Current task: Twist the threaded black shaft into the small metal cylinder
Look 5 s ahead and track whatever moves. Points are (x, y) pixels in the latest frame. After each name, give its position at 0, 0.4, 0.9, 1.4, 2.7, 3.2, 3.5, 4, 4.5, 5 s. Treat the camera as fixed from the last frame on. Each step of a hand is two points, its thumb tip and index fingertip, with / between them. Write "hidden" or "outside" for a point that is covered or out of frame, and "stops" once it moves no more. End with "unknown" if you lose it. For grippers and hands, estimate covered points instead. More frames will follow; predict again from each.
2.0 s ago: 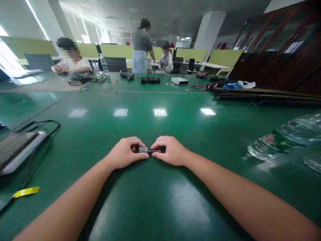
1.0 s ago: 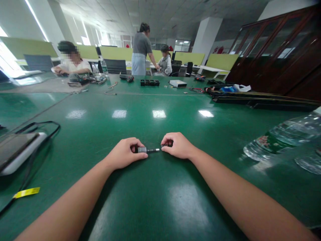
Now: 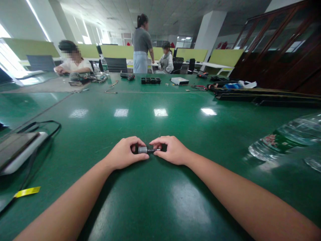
black threaded coil shaft: (154, 149) (155, 150) (154, 152) (155, 152) (160, 149) (165, 145) (162, 147) (154, 150) stops
right hand: (156, 153)/(149, 146) (155, 154)/(150, 149) (151, 156)/(148, 153) (151, 155)/(148, 152) (157, 153)/(155, 152) (161, 148)/(160, 147) (158, 151)/(156, 148) (155, 155)/(150, 148) (154, 155)/(150, 151) (153, 154)/(149, 151)

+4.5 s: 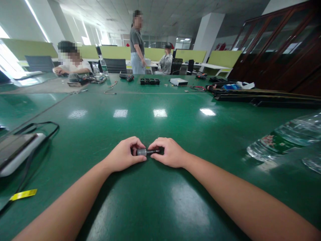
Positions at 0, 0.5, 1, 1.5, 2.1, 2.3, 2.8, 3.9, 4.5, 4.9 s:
black threaded coil shaft: (153, 152) (153, 151) (153, 152) (153, 151) (163, 147) (164, 146) (163, 147) (152, 150) stops
right hand: (153, 156)/(149, 152) (152, 155)/(148, 152) (153, 155)/(150, 153) (154, 154)/(151, 152) (160, 149)/(158, 148) (162, 148)/(160, 147) (160, 150)/(158, 148) (154, 154)/(148, 148) (150, 156)/(147, 153) (152, 155)/(148, 153)

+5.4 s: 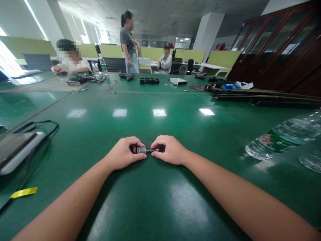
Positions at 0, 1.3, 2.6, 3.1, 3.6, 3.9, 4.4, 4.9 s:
black threaded coil shaft: (153, 150) (152, 151) (153, 152) (152, 153) (153, 152) (153, 153) (164, 147) (151, 151)
right hand: (153, 154)/(152, 152) (155, 153)/(147, 146) (153, 155)/(148, 152) (151, 156)/(147, 154) (154, 155)/(149, 154) (155, 155)/(151, 154) (160, 152)/(160, 150) (157, 155)/(148, 147)

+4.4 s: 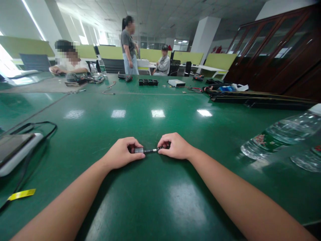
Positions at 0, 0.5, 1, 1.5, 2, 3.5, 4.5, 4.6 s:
black threaded coil shaft: (162, 147) (150, 152) (149, 152) (149, 152) (147, 151) (150, 155) (162, 149) (159, 151)
left hand: (146, 156)/(142, 152) (145, 157)/(142, 151) (141, 142)/(142, 149) (141, 159)/(138, 153) (140, 156)/(135, 153) (141, 161)/(139, 154) stops
right hand: (159, 153)/(159, 151) (155, 156)/(147, 147) (153, 154)/(145, 145) (153, 154)/(145, 145) (151, 154)/(146, 148) (149, 160)/(147, 157) (159, 154)/(157, 153) (157, 155)/(155, 154)

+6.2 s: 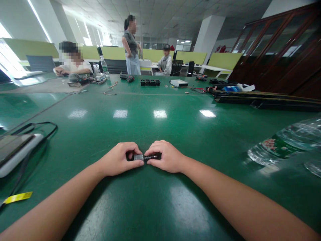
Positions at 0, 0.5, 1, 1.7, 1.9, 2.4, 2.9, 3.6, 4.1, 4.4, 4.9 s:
small metal cylinder with rod: (138, 157) (138, 157) (138, 157) (133, 152) (133, 153) (134, 153) (134, 154) stops
black threaded coil shaft: (150, 157) (150, 157) (150, 157) (158, 150) (157, 150) (146, 154) (145, 154) (146, 154) (149, 155) stops
left hand: (143, 163)/(140, 159) (144, 162)/(140, 159) (143, 162)/(139, 158) (138, 157)/(135, 154) (138, 157)/(135, 154) (139, 158)/(137, 153) (138, 158)/(137, 153) (141, 158)/(139, 154) stops
right hand: (148, 162)/(144, 159) (150, 162)/(146, 160) (150, 162)/(149, 158) (155, 153)/(154, 152) (154, 154)/(153, 152) (152, 155)/(145, 147) (152, 158)/(143, 148) (151, 157)/(144, 151) (147, 160)/(142, 157) (149, 159)/(143, 157) (148, 160)/(147, 157)

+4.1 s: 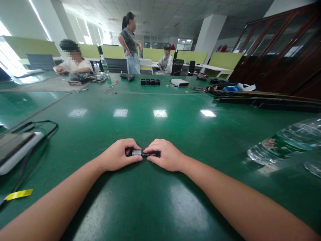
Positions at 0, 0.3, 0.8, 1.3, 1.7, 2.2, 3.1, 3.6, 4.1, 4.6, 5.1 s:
black threaded coil shaft: (148, 154) (148, 154) (149, 154) (149, 154) (160, 150) (147, 154) (146, 153) (146, 153) (147, 154) (150, 155) (150, 155)
right hand: (147, 159)/(142, 156) (149, 158)/(143, 156) (148, 159)/(147, 156) (151, 157)/(150, 155) (157, 153)/(156, 152) (155, 156)/(148, 150) (152, 159)/(144, 149) (151, 159)/(144, 149) (151, 159)/(144, 150) (148, 159)/(143, 156) (150, 160)/(146, 156)

